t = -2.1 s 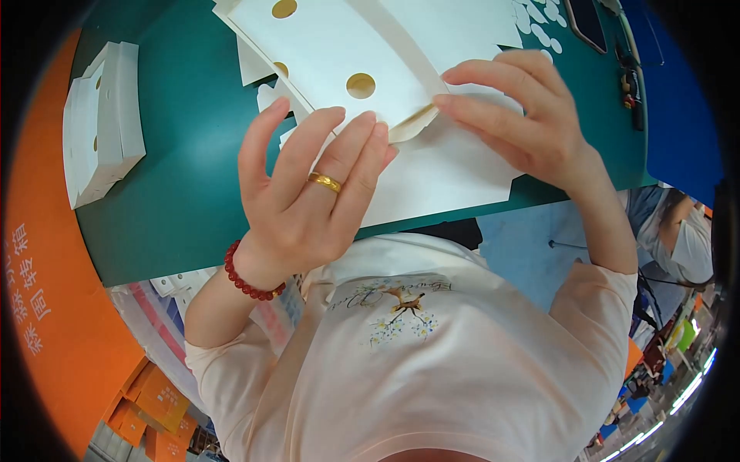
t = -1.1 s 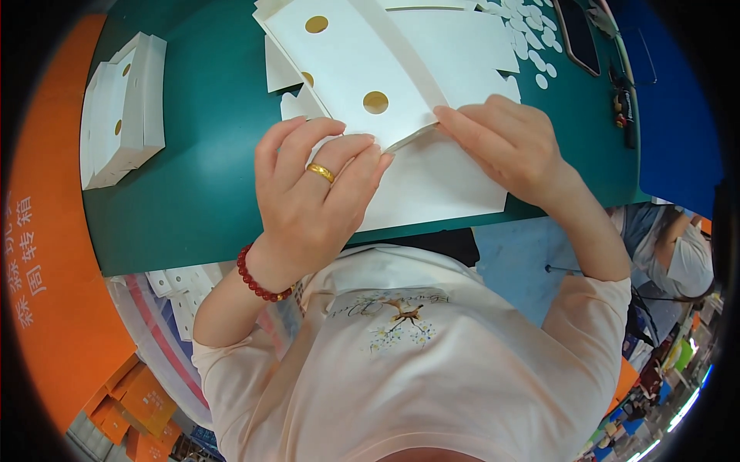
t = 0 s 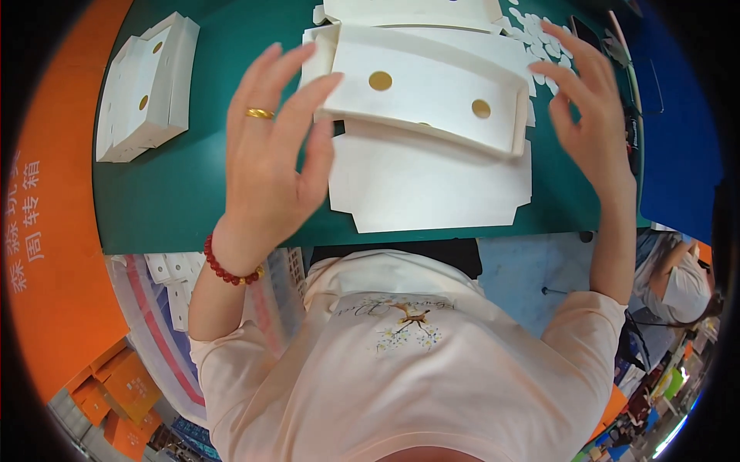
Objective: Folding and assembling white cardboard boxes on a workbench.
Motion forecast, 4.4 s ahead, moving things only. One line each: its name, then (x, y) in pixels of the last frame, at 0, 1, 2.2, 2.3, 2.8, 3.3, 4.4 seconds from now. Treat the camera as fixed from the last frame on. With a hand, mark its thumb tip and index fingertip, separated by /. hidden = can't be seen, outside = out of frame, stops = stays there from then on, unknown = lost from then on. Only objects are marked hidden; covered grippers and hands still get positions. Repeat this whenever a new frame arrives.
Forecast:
white cardboard box with round holes: (425, 92) (466, 99) (471, 101) stops
left hand: (325, 126)/(347, 82) (419, 189)/(424, 180) (454, 184)/(456, 186) (459, 187)/(461, 185) (464, 184)/(470, 185) (475, 184)/(478, 182) (475, 182)/(482, 182)
right hand: (557, 95)/(532, 78) (506, 213)/(510, 180) (525, 194)/(533, 189) (527, 202)/(534, 194) (528, 194)/(533, 189) (524, 194)/(526, 191) (513, 186)/(520, 182)

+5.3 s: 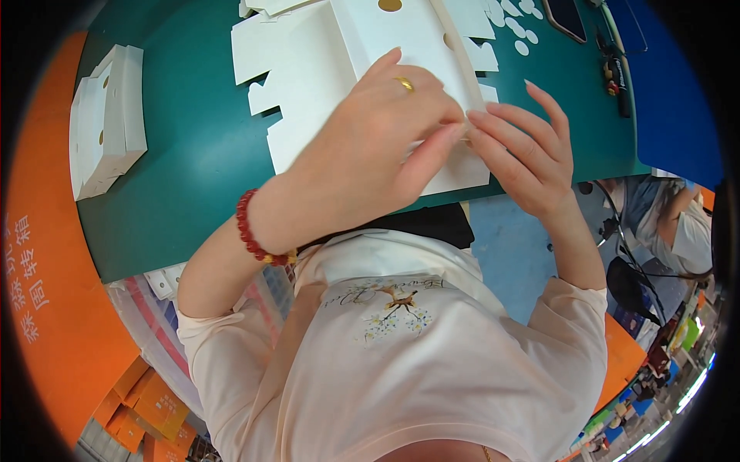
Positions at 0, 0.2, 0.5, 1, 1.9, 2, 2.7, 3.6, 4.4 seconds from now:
white cardboard box with round holes: (409, 50) (411, 53) (408, 51) (405, 51) (395, 53) (395, 53) (392, 52) (379, 46) (382, 50)
left hand: (435, 138)/(436, 136) (392, 168)/(394, 163) (390, 160)/(394, 158) (388, 153)/(395, 156) (386, 151)/(391, 152) (387, 152)/(392, 151) (388, 159)/(396, 154) (364, 161)/(370, 153) (379, 150)/(384, 142)
right hand: (477, 143)/(473, 134) (481, 145)/(473, 133) (443, 140)/(441, 137) (445, 139)/(443, 147) (433, 151)/(425, 144) (433, 152)/(425, 145) (428, 140)/(431, 138) (424, 142)/(424, 140) (425, 144)/(420, 140)

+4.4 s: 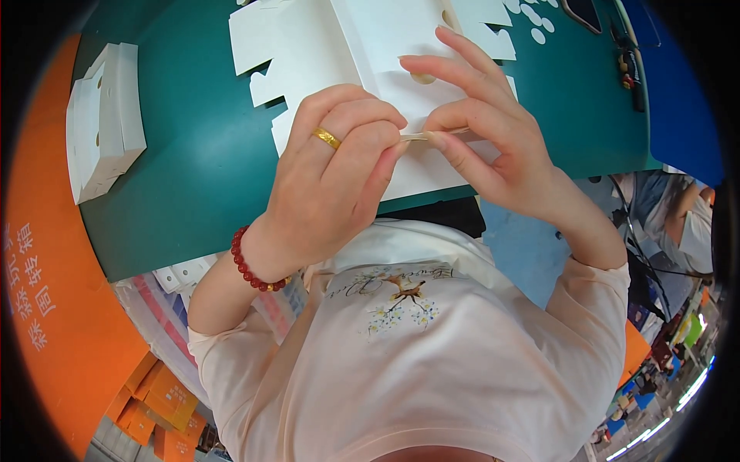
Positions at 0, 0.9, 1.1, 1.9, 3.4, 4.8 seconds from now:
white cardboard box with round holes: (405, 37) (412, 30) (414, 26) (380, 37) (62, 165) (62, 165)
left hand: (391, 142)/(397, 134) (390, 154)/(402, 127) (390, 147)/(396, 132) (418, 152)/(405, 116) (354, 178)/(356, 140) outside
right hand: (439, 135)/(434, 132) (477, 139)/(464, 124) (471, 138)/(462, 123) (435, 171)/(433, 157) (474, 161)/(469, 132) outside

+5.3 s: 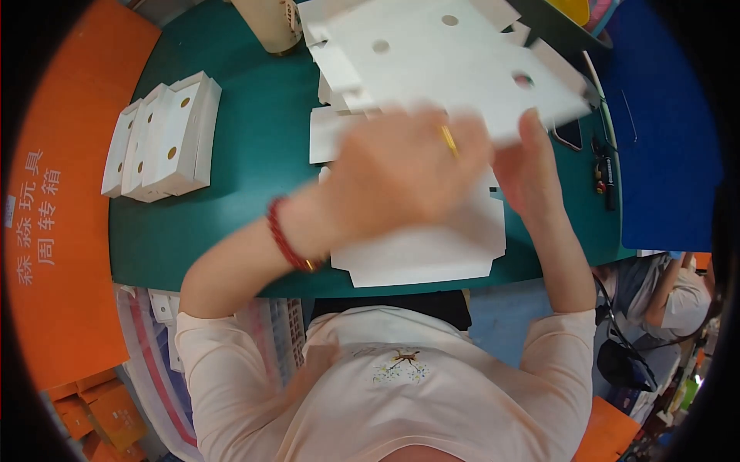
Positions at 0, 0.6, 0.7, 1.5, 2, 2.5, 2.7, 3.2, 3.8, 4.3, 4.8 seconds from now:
white cardboard box blank with round holes: (445, 69) (477, 166) (452, 180) (439, 186) (449, 191) (449, 190) (450, 190) (440, 190) (444, 174) stops
left hand: (448, 143)/(468, 125) (371, 189)/(393, 176) (386, 208)/(400, 193) (400, 251)/(415, 237) (403, 240)/(410, 228) (408, 244)/(417, 229) (402, 232)/(420, 216) (395, 218)/(416, 200) (380, 130)/(400, 133) (389, 128)/(376, 106) (402, 164)/(384, 131)
right hand: (511, 100)/(488, 72) (533, 106)/(522, 87) (476, 154)/(475, 97) (448, 203)/(458, 126) (473, 159)/(473, 135) (468, 147)/(479, 145) (466, 149)/(479, 149) (444, 213)/(436, 134) (470, 207)/(462, 114) (462, 211)/(450, 123) (453, 211)/(449, 121)

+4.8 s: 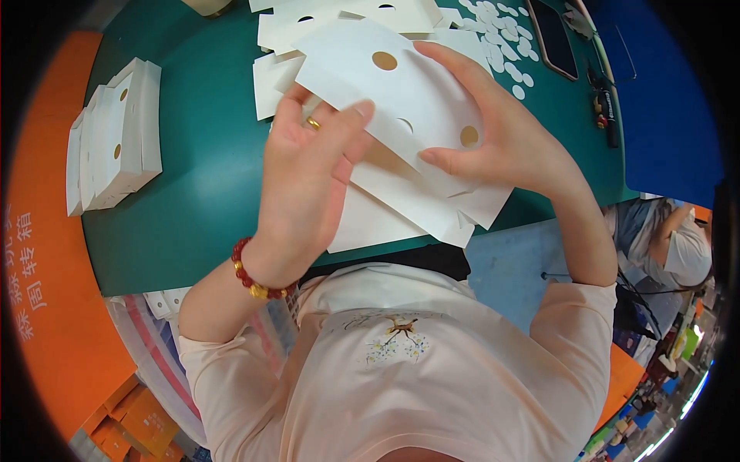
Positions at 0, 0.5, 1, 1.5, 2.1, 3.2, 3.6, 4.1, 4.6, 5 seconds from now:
white cardboard box blank with round holes: (419, 106) (413, 111) (410, 107) (403, 114) (392, 126) (391, 126) (394, 122) (417, 115) (409, 117) (407, 117)
left hand: (362, 104)/(337, 69) (387, 134)/(391, 113) (389, 138)/(391, 107) (352, 174)/(373, 158) (351, 163)/(370, 152) (343, 176)/(366, 158) (349, 167)/(370, 153) (367, 139)/(376, 128) (375, 138)/(386, 131) (366, 141)/(378, 133)
right hand: (435, 153)/(418, 47) (436, 153)/(410, 49) (425, 139)/(403, 57) (417, 141)/(405, 96) (428, 141)/(405, 143) (394, 146)/(382, 80) (396, 144)/(382, 74) (397, 103)/(400, 52) (391, 112)/(392, 38) (433, 167)/(397, 38)

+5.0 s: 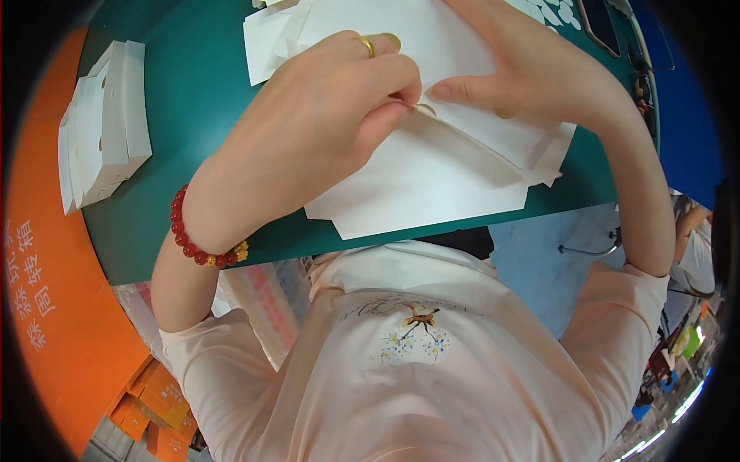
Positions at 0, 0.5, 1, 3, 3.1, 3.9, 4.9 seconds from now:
white cardboard box blank with round holes: (439, 79) (439, 79) (445, 65) (426, 87) (427, 87) (430, 90) (444, 94)
left hand: (387, 106)/(402, 97) (382, 114)/(391, 104) (394, 93)/(420, 82) (364, 137)/(399, 115) (364, 135)/(398, 114) (368, 137)/(402, 122) (387, 120)/(407, 112)
right hand: (472, 144)/outside (467, 140)/outside (461, 104)/outside (386, 92)/(388, 7) (385, 92)/(388, 6) (413, 95)/(398, 9) (418, 88)/(418, 0)

